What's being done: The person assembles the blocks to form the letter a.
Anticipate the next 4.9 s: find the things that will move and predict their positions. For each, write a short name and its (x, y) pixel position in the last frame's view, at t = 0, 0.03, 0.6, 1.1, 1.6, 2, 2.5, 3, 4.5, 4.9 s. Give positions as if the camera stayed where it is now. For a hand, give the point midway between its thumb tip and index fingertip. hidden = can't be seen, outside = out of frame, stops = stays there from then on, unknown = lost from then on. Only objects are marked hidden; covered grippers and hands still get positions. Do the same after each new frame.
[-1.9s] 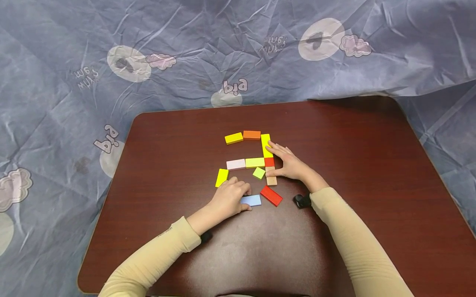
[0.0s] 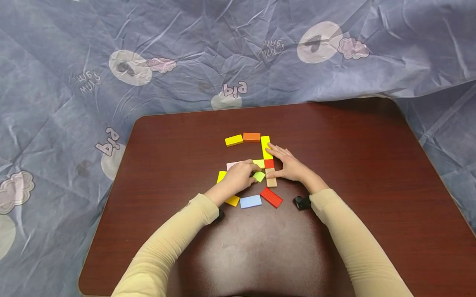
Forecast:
small lime green cube: (259, 177) (259, 177) (260, 184) (259, 185) (261, 187) stops
left hand: (264, 176) (264, 176) (264, 184) (264, 187) (265, 189) (266, 188) (267, 182) (272, 183) stops

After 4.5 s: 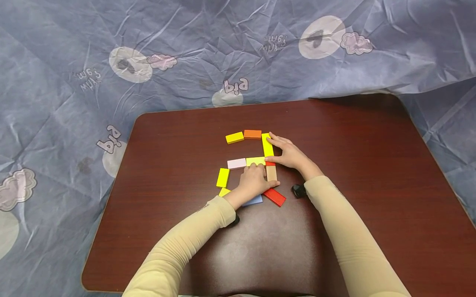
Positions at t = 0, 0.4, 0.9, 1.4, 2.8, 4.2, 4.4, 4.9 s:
left hand: (277, 181) (276, 181) (274, 180) (273, 180) (272, 181) (265, 186) stops

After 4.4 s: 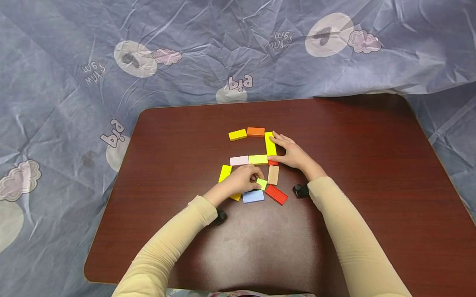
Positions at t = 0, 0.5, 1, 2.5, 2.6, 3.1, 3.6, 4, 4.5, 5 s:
left hand: (267, 185) (267, 185) (266, 186) (274, 179) (275, 179) (275, 179) (264, 169) (247, 174) (260, 185) (263, 185)

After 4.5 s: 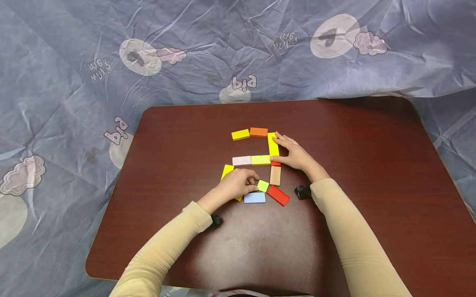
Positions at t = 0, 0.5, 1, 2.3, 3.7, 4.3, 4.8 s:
left hand: (263, 185) (265, 185) (266, 186) (258, 201) (260, 198) (259, 196) (242, 196)

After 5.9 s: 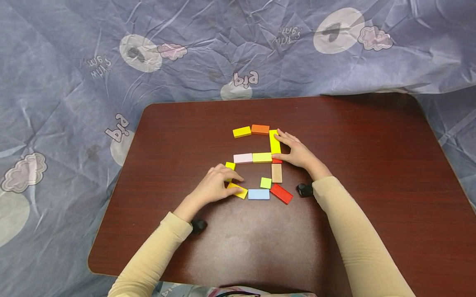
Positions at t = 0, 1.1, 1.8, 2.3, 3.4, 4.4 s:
left hand: (245, 184) (231, 169) (232, 170) (232, 170) (243, 158) unknown

